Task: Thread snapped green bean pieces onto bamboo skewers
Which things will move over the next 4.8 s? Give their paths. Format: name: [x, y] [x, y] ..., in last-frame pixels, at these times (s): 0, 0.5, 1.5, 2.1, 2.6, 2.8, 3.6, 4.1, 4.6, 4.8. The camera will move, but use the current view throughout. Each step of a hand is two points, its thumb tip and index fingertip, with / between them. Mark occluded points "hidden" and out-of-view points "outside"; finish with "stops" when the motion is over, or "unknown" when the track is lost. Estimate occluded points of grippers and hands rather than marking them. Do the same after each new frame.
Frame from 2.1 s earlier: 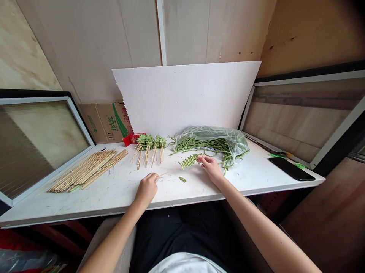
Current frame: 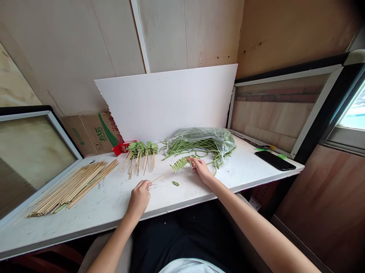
short green bean piece: [176, 183] [177, 182] [195, 161] [194, 162] [193, 163] [193, 163] [192, 165] [191, 166] hidden hidden
right hand: [191, 158]/[187, 161] [176, 183]/[178, 184] [196, 160]/[194, 163] [195, 161]/[193, 163] [195, 161]/[193, 164] [195, 161]/[193, 164] [193, 163]/[192, 165] [192, 165]/[192, 169] [194, 160]/[192, 169] [178, 180]/[181, 181]

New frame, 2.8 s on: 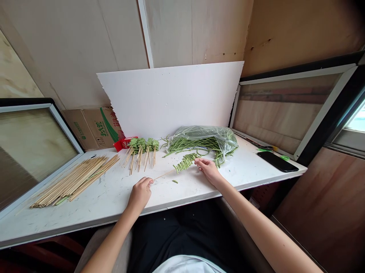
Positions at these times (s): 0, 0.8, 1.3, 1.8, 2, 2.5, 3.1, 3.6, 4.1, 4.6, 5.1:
short green bean piece: [175, 181] [175, 181] [175, 181] [175, 181] [175, 181] [181, 173] [197, 159] [195, 161] stops
right hand: [196, 160]/[194, 162] [195, 161]/[193, 163] [194, 163]/[193, 167] [195, 159]/[193, 167] [179, 177]/[181, 179] [181, 173]/[180, 174] [197, 160]/[196, 158] [197, 160]/[195, 159] [197, 160]/[194, 161] stops

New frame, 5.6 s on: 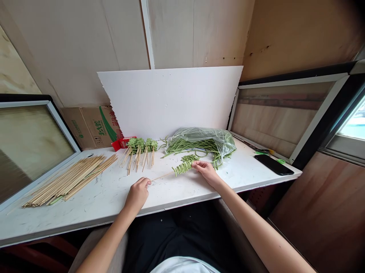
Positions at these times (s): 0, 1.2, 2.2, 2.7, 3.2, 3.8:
bamboo skewer with green bean pieces: [172, 171] [172, 169] [175, 172] [173, 170] [156, 159] [133, 150]
left hand: [144, 186]/[151, 186] [145, 185]/[152, 183] [144, 188]/[153, 185] [146, 185]/[153, 184] [138, 178]/[143, 177] [133, 159]/[136, 161]
right hand: [193, 164]/[192, 166] [191, 164]/[191, 161] [180, 170]/[183, 162] [184, 164]/[185, 165] [192, 162]/[191, 159] [191, 163]/[190, 161]

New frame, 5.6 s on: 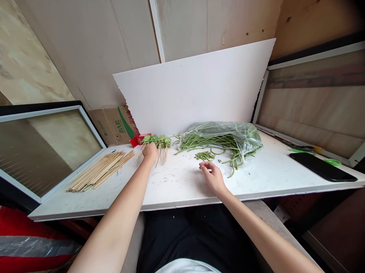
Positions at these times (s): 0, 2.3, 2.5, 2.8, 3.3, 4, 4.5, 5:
left hand: [156, 151]/[155, 150] [154, 178]/[157, 176] [154, 178]/[157, 177] [154, 178]/[158, 177] stops

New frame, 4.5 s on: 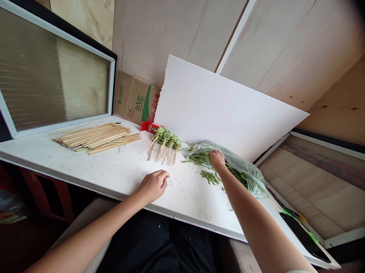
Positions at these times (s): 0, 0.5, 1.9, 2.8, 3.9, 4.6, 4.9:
long green bean: hidden [209, 143] [190, 176] [160, 179] [149, 177] stops
left hand: [164, 179]/[169, 179] [164, 179]/[168, 180] [183, 201]/[184, 207] [178, 180]/[177, 182] [194, 190]/[192, 190] [201, 193]/[198, 194] [198, 193]/[196, 197]
right hand: [211, 156]/[209, 156] [227, 145]/[225, 146] [211, 172]/[207, 176] [212, 184]/[209, 181] [202, 194]/[200, 189] [202, 193]/[198, 192] [202, 194]/[197, 198]

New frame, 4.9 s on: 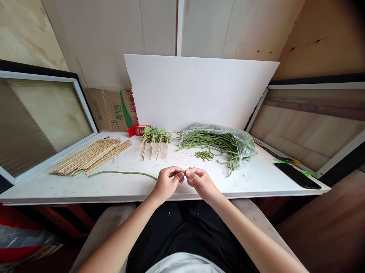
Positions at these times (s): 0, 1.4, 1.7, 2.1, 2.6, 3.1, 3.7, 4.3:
long green bean: [137, 173] [144, 173] [144, 175] [145, 175] [145, 176] stops
right hand: [187, 171]/[186, 176] [187, 175]/[187, 173] [188, 173]/[187, 175] [187, 172]/[186, 177] [188, 171]/[185, 176] [206, 152]/[207, 152] [214, 153]/[212, 152] [211, 156]/[210, 155]

